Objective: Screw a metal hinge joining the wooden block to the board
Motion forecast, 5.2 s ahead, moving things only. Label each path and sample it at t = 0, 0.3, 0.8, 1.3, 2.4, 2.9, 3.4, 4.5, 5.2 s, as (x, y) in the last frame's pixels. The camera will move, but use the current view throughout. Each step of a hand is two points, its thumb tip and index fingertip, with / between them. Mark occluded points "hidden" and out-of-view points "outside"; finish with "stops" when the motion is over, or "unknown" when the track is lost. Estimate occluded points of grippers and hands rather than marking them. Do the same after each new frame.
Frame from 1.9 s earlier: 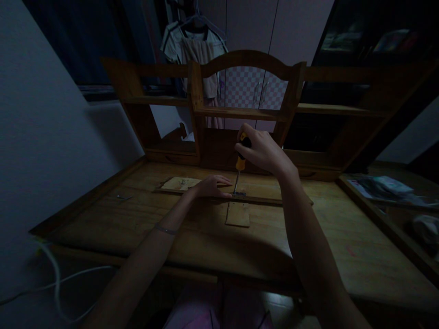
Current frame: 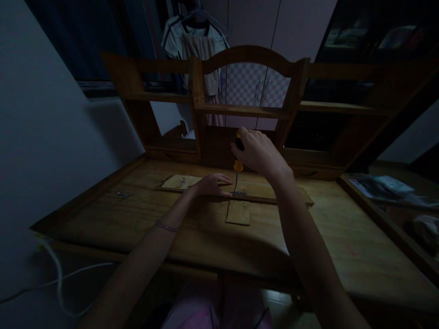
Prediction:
yellow and black screwdriver: (239, 162) (238, 162) (240, 162) (258, 143) (286, 121) (265, 148) hidden (251, 199) (251, 200)
small metal screw: (128, 196) (128, 196) (128, 196) (128, 196) hidden hidden (234, 191) (233, 200) (235, 196)
left hand: (231, 197)/(233, 184) (231, 197)/(233, 184) (231, 197)/(233, 184) (232, 195)/(234, 184) (141, 190)/(141, 188) (146, 191)/(148, 188) (234, 192)/(232, 189) (228, 207)/(231, 203) (228, 199)/(231, 196)
right hand: (237, 144)/(239, 142) (238, 143)/(239, 141) (238, 144)/(236, 138) (262, 123)/(260, 114) (299, 92)/(309, 83) (278, 153)/(279, 149) unknown

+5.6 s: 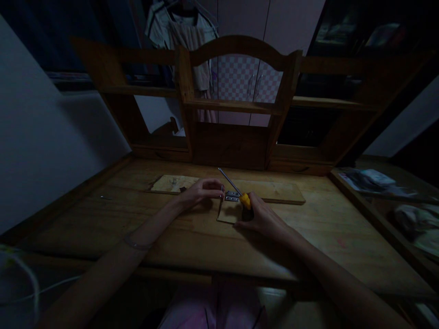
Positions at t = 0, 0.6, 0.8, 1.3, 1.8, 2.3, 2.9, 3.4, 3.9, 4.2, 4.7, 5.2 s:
yellow and black screwdriver: (244, 198) (244, 198) (244, 198) (244, 199) (244, 199) (244, 200) (244, 200) (244, 200) (243, 199) (244, 200) (245, 199) (263, 143)
left hand: (222, 194)/(223, 190) (225, 190)/(227, 189) (225, 191)/(227, 188) (224, 195)/(228, 197) (226, 196)/(231, 194) (226, 195)/(232, 192) (228, 194)/(231, 192) (227, 193)/(229, 192) stops
right hand: (237, 225)/(244, 205) (237, 225)/(244, 205) (237, 225)/(243, 205) (237, 225)/(243, 206) (238, 224)/(243, 206) (238, 224)/(243, 206) (238, 224)/(243, 206) (237, 224)/(243, 206) (237, 225)/(242, 205) (237, 224)/(242, 205) (237, 225)/(242, 201) (262, 159)/(266, 152)

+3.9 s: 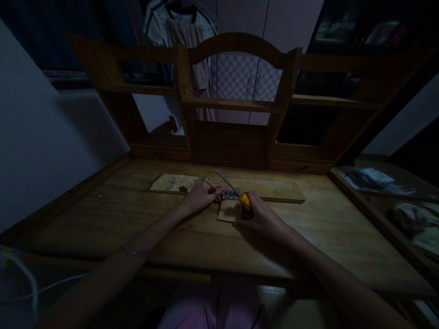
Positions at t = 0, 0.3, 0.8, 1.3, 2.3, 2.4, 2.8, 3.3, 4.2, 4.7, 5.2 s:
yellow and black screwdriver: (243, 198) (243, 199) (245, 198) (263, 141) (259, 156) (257, 158) (254, 165) (240, 167) (240, 167) (242, 165) (236, 167)
left hand: (225, 189)/(227, 190) (225, 191)/(226, 191) (226, 199)/(227, 190) (227, 199)/(227, 192) (220, 203)/(218, 198) (220, 203)/(217, 199) (221, 203)/(217, 200) (221, 203)/(217, 200) (220, 202)/(215, 199) stops
right hand: (237, 223)/(242, 204) (236, 223)/(241, 204) (236, 223)/(241, 200) (262, 158)/(266, 151) (261, 159)/(264, 149) (261, 162)/(264, 150) (254, 162)/(258, 145) (239, 163)/(242, 149) (239, 165)/(241, 151) (242, 161)/(245, 148) (235, 165)/(236, 151)

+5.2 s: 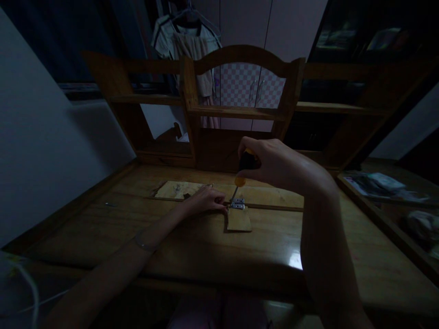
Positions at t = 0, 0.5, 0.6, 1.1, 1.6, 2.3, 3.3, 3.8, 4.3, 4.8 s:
yellow and black screwdriver: (241, 176) (243, 177) (243, 177) (244, 178) (243, 176) (244, 178) (237, 173) (242, 169) (242, 170) (239, 167)
left hand: (228, 211)/(217, 206) (228, 212)/(217, 206) (228, 212)/(217, 206) (228, 211)/(217, 206) (228, 212)/(217, 206) (228, 212)/(217, 206) (226, 211)/(217, 207) (225, 210)/(226, 207) stops
right hand: (241, 174)/(242, 160) (243, 173)/(243, 159) (243, 173)/(243, 159) (243, 175)/(245, 160) (243, 173)/(245, 159) (242, 175)/(246, 161) (235, 159)/(234, 152) (242, 157)/(242, 149) (241, 156)/(241, 148) (237, 155)/(235, 141)

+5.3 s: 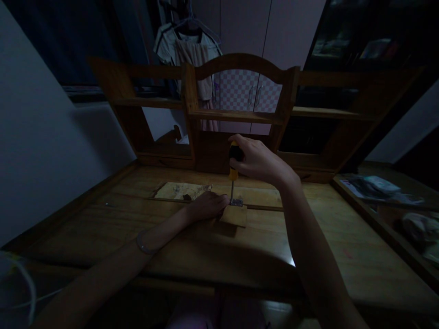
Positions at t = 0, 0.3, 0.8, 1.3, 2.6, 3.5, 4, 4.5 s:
right hand: (232, 159)/(228, 144) (226, 160)/(223, 147) (226, 159)/(228, 149) (226, 151)/(224, 146) (229, 148)/(226, 148) (228, 153)/(226, 148) stops

